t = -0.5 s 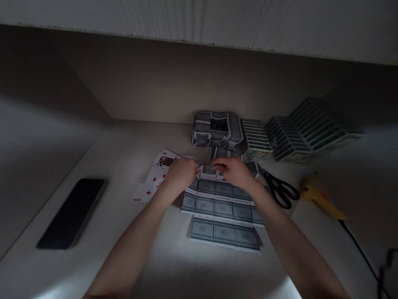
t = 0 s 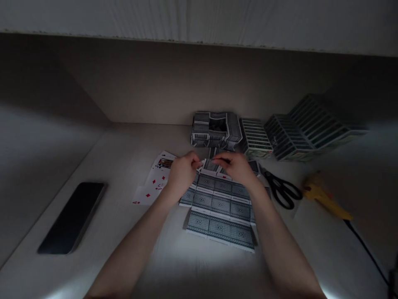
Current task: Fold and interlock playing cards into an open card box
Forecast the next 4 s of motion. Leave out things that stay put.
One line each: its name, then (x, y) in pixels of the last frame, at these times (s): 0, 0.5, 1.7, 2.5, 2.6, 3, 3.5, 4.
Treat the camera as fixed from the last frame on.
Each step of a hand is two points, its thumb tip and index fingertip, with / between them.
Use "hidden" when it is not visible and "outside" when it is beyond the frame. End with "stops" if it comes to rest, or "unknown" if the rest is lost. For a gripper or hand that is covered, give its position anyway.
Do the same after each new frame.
flat sheet of interlocked playing cards: (221, 200) (224, 203) (225, 204) (224, 203) (218, 205) (214, 206) stops
left hand: (199, 163)/(200, 163) (198, 163)/(200, 165) (195, 169)/(199, 168) (193, 162)/(195, 162) (190, 161)/(192, 155) (236, 239)/(233, 197) (235, 240)/(233, 196) unknown
right hand: (215, 161)/(212, 161) (216, 162)/(209, 162) (212, 164)/(207, 165) (228, 169)/(229, 169) (223, 169)/(224, 170) (215, 167)/(215, 165) (214, 162)/(212, 162) (215, 161)/(214, 162)

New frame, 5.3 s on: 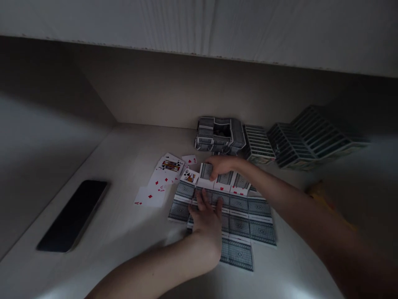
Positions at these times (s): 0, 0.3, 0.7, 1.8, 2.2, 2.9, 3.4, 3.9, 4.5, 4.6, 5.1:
left hand: (215, 219)/(219, 201) (214, 217)/(220, 200) (214, 218)/(220, 200) (213, 216)/(220, 200) (223, 223)/(229, 202) (225, 252)/(237, 200) (245, 223)/(237, 194) (246, 224)/(238, 194) (246, 226)/(239, 194) stops
right hand: (213, 182)/(205, 173) (213, 182)/(205, 177) (212, 184)/(205, 180) (229, 190)/(218, 186) (225, 190)/(218, 183) (215, 180)/(212, 176) (215, 179)/(214, 176) (214, 177)/(214, 175) (224, 181)/(221, 175) (231, 184)/(226, 176) (233, 180)/(230, 176)

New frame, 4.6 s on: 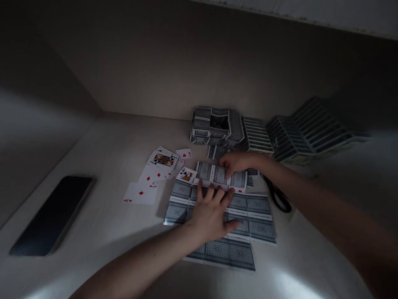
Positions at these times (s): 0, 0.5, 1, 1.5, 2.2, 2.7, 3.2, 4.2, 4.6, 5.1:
left hand: (242, 224)/(236, 190) (242, 225)/(236, 190) (242, 224)/(236, 190) (242, 225)/(236, 191) (244, 226)/(236, 193) (199, 174)/(199, 161) (187, 174)/(187, 173) (187, 175)/(189, 173) (190, 175)/(190, 174) (191, 176)/(195, 163)
right hand: (227, 179)/(222, 171) (229, 176)/(226, 171) (215, 173)/(214, 168) (214, 171)/(214, 165) (208, 169)/(205, 163) (208, 167)/(204, 164) (208, 168)/(205, 164) (207, 168)/(203, 163) (206, 169)/(201, 165) (206, 173)/(197, 174)

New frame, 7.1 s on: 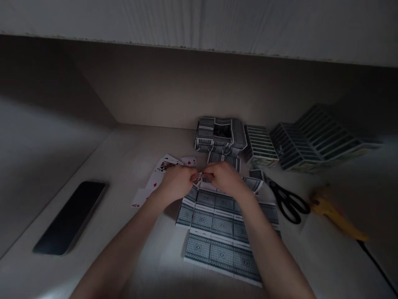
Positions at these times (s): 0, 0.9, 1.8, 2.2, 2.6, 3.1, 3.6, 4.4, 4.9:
left hand: (194, 176)/(195, 181) (194, 176)/(198, 177) (195, 178)/(197, 179) (195, 177)/(195, 181) (199, 175)/(201, 176) (199, 175)/(206, 174) (199, 172)/(203, 172) (202, 173)/(200, 171) (199, 176)/(197, 178)

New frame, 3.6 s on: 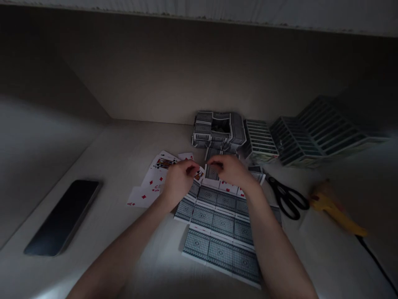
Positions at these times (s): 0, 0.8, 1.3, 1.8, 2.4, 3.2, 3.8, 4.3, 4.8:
left hand: (196, 169)/(200, 169) (199, 170)/(196, 169) (196, 173)/(193, 176) (196, 175)/(195, 178) (200, 177)/(203, 171) (197, 178)/(204, 173) (198, 173)/(201, 171) (196, 175)/(201, 177) (196, 178)/(199, 178)
right hand: (216, 168)/(206, 167) (214, 171)/(202, 171) (213, 172)/(201, 173) (215, 172)/(201, 173) (214, 168)/(204, 168) (217, 167)/(207, 167) (217, 169)/(208, 169) (216, 171)/(204, 173) (215, 171)/(203, 171)

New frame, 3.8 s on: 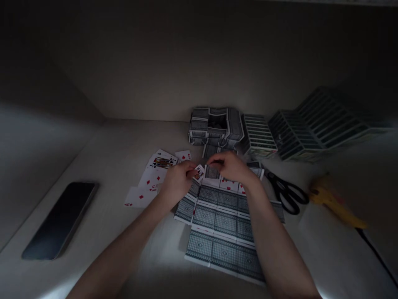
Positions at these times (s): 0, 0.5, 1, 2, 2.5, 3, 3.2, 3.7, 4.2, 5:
left hand: (196, 171)/(199, 169) (193, 174)/(199, 175) (193, 176)/(196, 176) (194, 176)/(197, 176) (194, 177)/(197, 176) (194, 174)/(197, 175) (195, 175)/(198, 177) (195, 175)/(197, 177) (199, 171)/(199, 173) (193, 176)/(197, 177)

